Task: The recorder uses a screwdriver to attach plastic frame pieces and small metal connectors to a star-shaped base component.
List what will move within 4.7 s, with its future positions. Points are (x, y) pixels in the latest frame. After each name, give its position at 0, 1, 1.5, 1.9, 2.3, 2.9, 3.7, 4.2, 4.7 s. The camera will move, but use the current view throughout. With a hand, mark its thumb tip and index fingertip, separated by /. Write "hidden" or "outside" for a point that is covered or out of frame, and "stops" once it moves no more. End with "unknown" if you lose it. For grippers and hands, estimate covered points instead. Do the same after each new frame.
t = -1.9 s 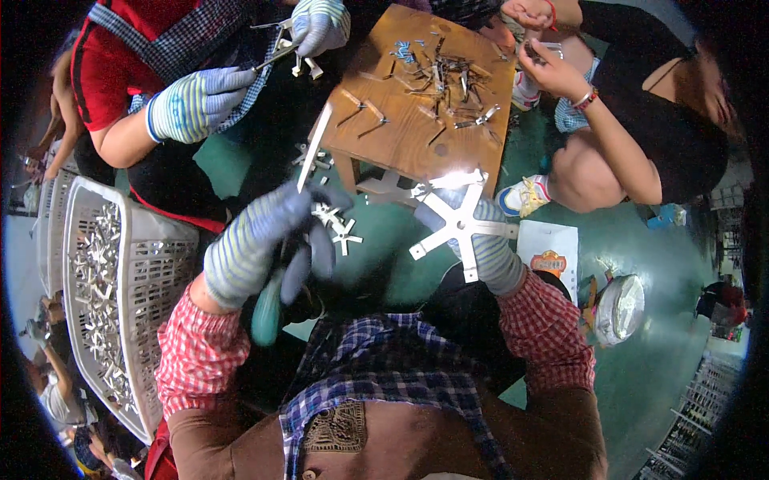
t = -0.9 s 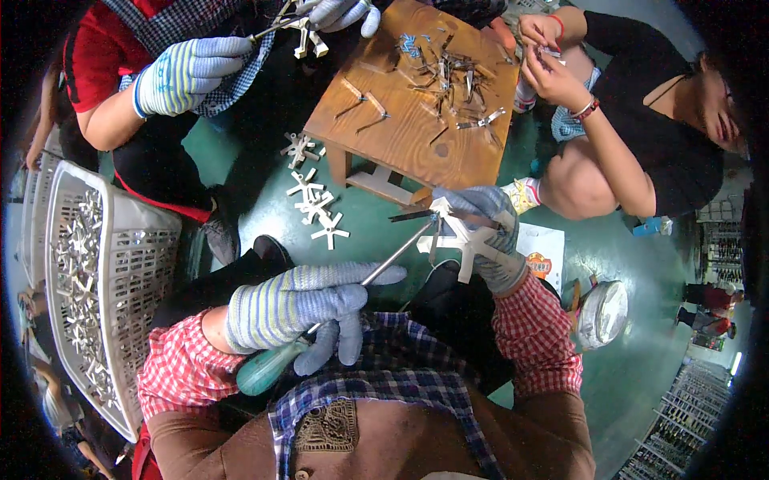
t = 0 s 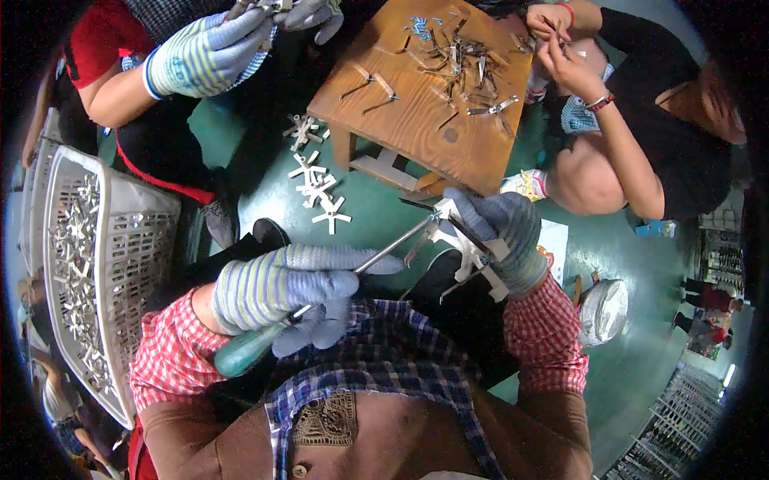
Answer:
white five-armed star base: (471, 248) (448, 275) (456, 276) (438, 280) (484, 221) (531, 255) (480, 243) (464, 228) (542, 200)
green-handled screwdriver: (318, 300) (315, 289) (330, 284) (289, 281) (298, 227) (361, 245) (381, 253) (360, 269) (372, 225)
bent metal connector strip with screw: (425, 216) (405, 253) (416, 250) (381, 289) hidden hidden (399, 245) hidden hidden
left hand: (350, 282)/(385, 267) (330, 300)/(359, 257) (348, 294)/(375, 263) (339, 296)/(366, 277) (304, 232)/(311, 221) (365, 251)/(361, 241) (398, 252)/(396, 241) (413, 254)/(401, 235) (465, 218)/(473, 184)
right hand: (459, 223)/(445, 197) (443, 274)/(433, 259) (452, 277)/(448, 260) (424, 279)/(404, 264) (461, 233)/(453, 212) (519, 248)/(514, 224) (468, 249)/(470, 237) (445, 225)/(442, 199) (497, 184)/(489, 142)

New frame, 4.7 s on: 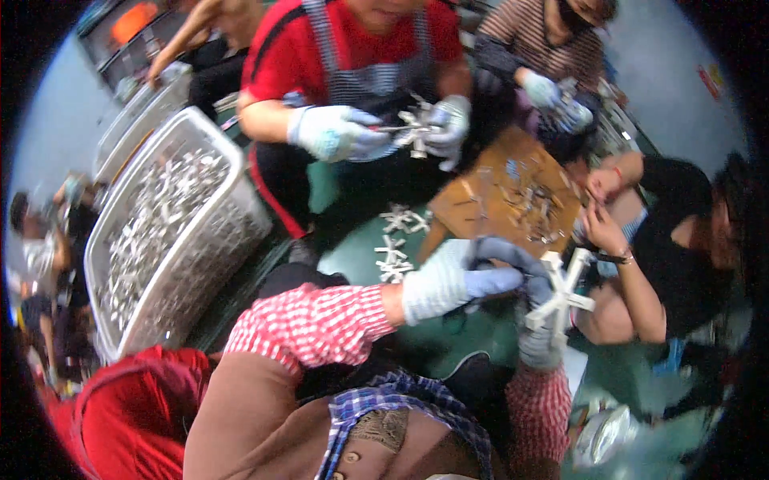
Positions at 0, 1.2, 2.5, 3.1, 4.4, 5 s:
white five-armed star base: (562, 298) (503, 309) (489, 331) (483, 325) (516, 318) (523, 318)
green-handled screwdriver: (466, 278) (451, 242) (440, 273) (438, 280) (423, 313) (424, 323)
bent metal connector strip with screw: hidden (491, 274) (452, 314) (444, 320) (495, 284) (498, 285)
left hand: (517, 281)/(523, 270) (490, 264)/(488, 262) (460, 305)/(456, 297) (450, 317)/(450, 310) (444, 281)/(447, 336) (440, 292)/(447, 320)
right hand: (536, 282)/(536, 256) (500, 288)/(488, 268) (479, 331)/(476, 314) (473, 333)/(464, 319) (497, 312)/(499, 293) (501, 311)/(507, 293)

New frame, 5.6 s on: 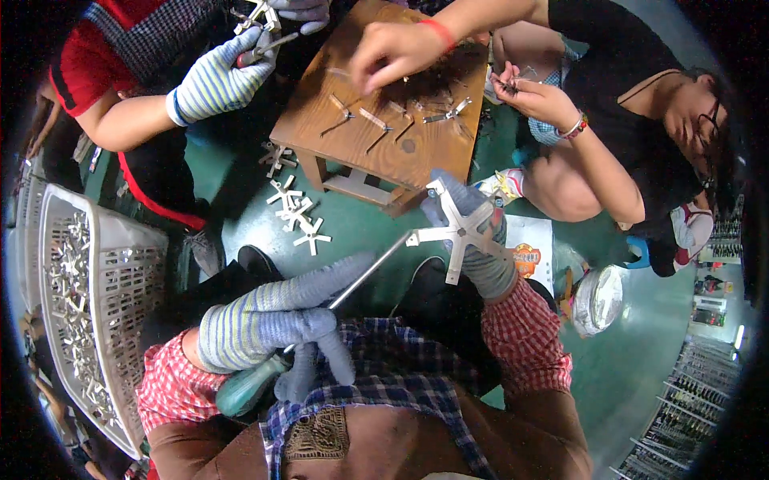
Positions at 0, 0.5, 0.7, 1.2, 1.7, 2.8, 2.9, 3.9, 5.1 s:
white five-armed star base: (463, 230) (461, 236) (463, 238) (459, 243) (459, 246) (421, 282) (421, 282) (409, 266) (453, 212)
green-handled screwdriver: (318, 316) (310, 319) (316, 321) (317, 325) (325, 317) (314, 297) (314, 297) (279, 281) (284, 110)
bent metal connector strip with screw: (425, 193) (420, 201) (418, 211) (412, 214) (420, 222) (383, 258) (383, 258) (379, 252) (410, 182)
left hand: (330, 321)/(356, 271) (329, 321)/(351, 262) (336, 318)/(355, 263) (343, 314)/(360, 261) (343, 318)/(363, 262) (338, 295)/(354, 283) (336, 292)/(352, 280) (317, 278)/(334, 255) (299, 114)/(305, 100)
right hand: (457, 194)/(431, 173) (445, 211)/(431, 186) (471, 225)/(440, 199) (452, 222)/(429, 202) (429, 231)/(429, 187) (424, 268)/(412, 243) (423, 271)/(414, 248) (402, 278)/(397, 266) (437, 215)/(428, 186)

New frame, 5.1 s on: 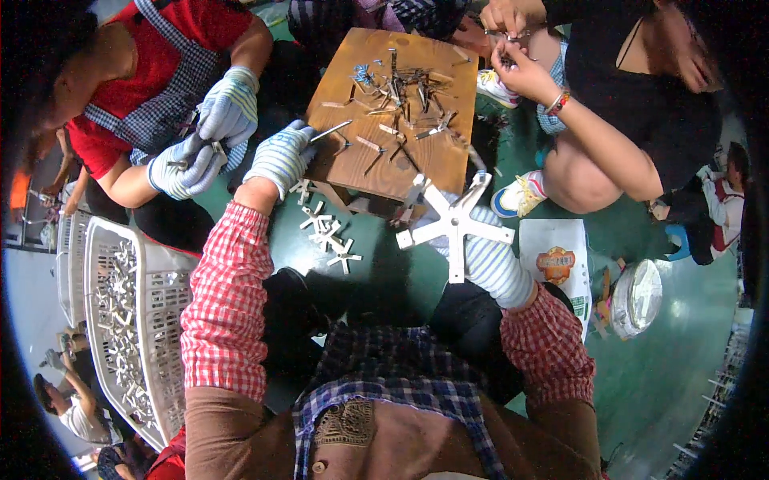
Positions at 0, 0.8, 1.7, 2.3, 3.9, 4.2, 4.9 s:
white five-armed star base: (455, 222) (435, 250) (426, 273) (429, 286) (391, 226) (366, 239) (398, 263)
green-handled screwdriver: (294, 146) (298, 236) (317, 255) (323, 267) hidden hidden hidden
bent metal connector strip with screw: (411, 198) (424, 180) (446, 214) (458, 232) hidden hidden hidden
bent metal connector strip with screw: hidden (344, 221) (351, 262) (359, 284) hidden hidden (350, 230)
left hand: (308, 148)/(311, 135) (343, 223)/(345, 220) (361, 246)/(358, 245) (363, 281)/(363, 268) (325, 216)/(329, 188) (280, 221)/(281, 187) (345, 288)/(337, 266)
right hand: (439, 226)/(429, 200) (428, 230)/(391, 209) (412, 270)/(405, 235) (412, 302)/(409, 288) (375, 257)/(369, 231) (369, 258)/(372, 230) (405, 264)/(383, 251)

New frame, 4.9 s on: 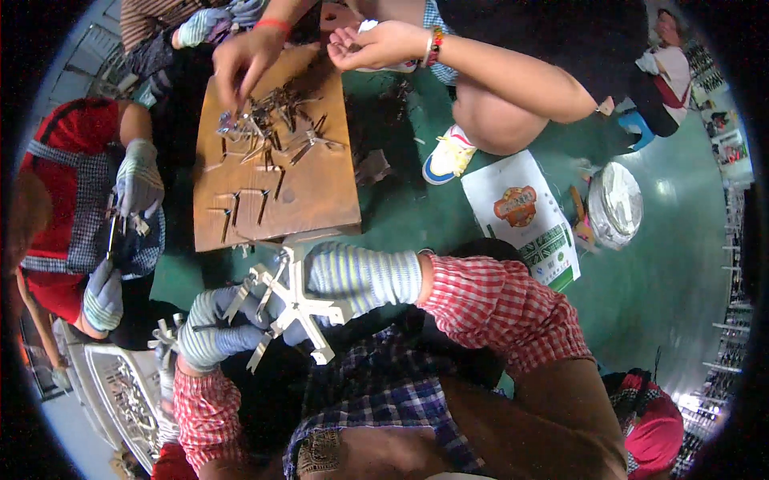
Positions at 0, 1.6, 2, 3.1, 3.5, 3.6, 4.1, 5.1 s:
white five-armed star base: (296, 305) (341, 266) (359, 261) (353, 273) (352, 277) (348, 279) (364, 287) (348, 284)
green-handled screwdriver: hidden (274, 323) (224, 331) (225, 340) (229, 337) (230, 337) (242, 341) (249, 333)
bent metal connector strip with screw: (244, 292) (271, 243) (309, 244) (309, 266) (310, 262) (308, 264) (320, 278) (318, 269)
left hand: (269, 341)/(257, 323) (286, 307)/(300, 293) (229, 335)/(228, 297) (234, 339)/(239, 300) (240, 334)/(247, 297) (242, 331)/(249, 298) (260, 336)/(265, 307) (268, 322)/(270, 308)
right hand: (299, 304)/(280, 298) (298, 279)/(286, 250) (339, 269)/(325, 231) (338, 290)/(330, 247) (339, 278)/(336, 254) (340, 275)/(333, 253) (362, 286)/(360, 280) (350, 286)/(338, 268)

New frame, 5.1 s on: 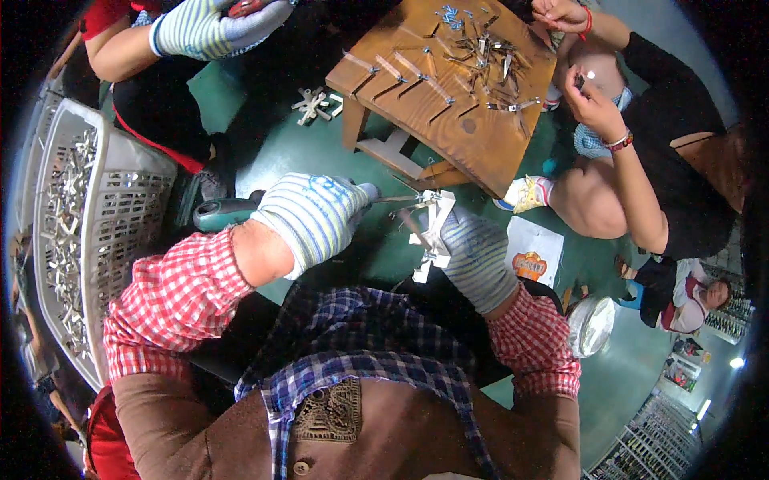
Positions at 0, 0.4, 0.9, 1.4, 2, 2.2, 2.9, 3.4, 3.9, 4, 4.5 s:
white five-armed star base: (434, 234) (456, 220) (477, 219) (480, 225) (483, 227) (482, 227) (482, 235) (475, 249) (459, 254) (456, 253) (446, 248)
green-handled screwdriver: (306, 206) (311, 199) (351, 217) (348, 253) (351, 253) (351, 252) (350, 258) (343, 259) (337, 243) (333, 244) (312, 220)
bent metal connector strip with screw: (416, 199) (428, 191) (445, 180) (456, 187) (455, 187) (455, 189) (455, 199) (446, 208) (427, 209) (423, 209) (423, 202)
left hand: (345, 212)/(354, 198) (358, 216)/(375, 196) (373, 204)/(382, 209) (395, 228)/(413, 234) (396, 225)/(409, 234) (397, 225)/(408, 235) (387, 235)/(412, 243) (385, 238)/(407, 254) (373, 238)/(391, 241) (368, 239)/(386, 241) (341, 228)/(365, 202)
right hand: (433, 236)/(436, 214) (450, 237)/(437, 220) (460, 202)/(455, 182) (451, 211)/(459, 177) (455, 210)/(458, 179) (457, 208)/(461, 179) (465, 205)/(475, 173) (468, 218)/(468, 197) (458, 226)/(462, 220) (455, 229)/(461, 222) (440, 240)/(443, 224)

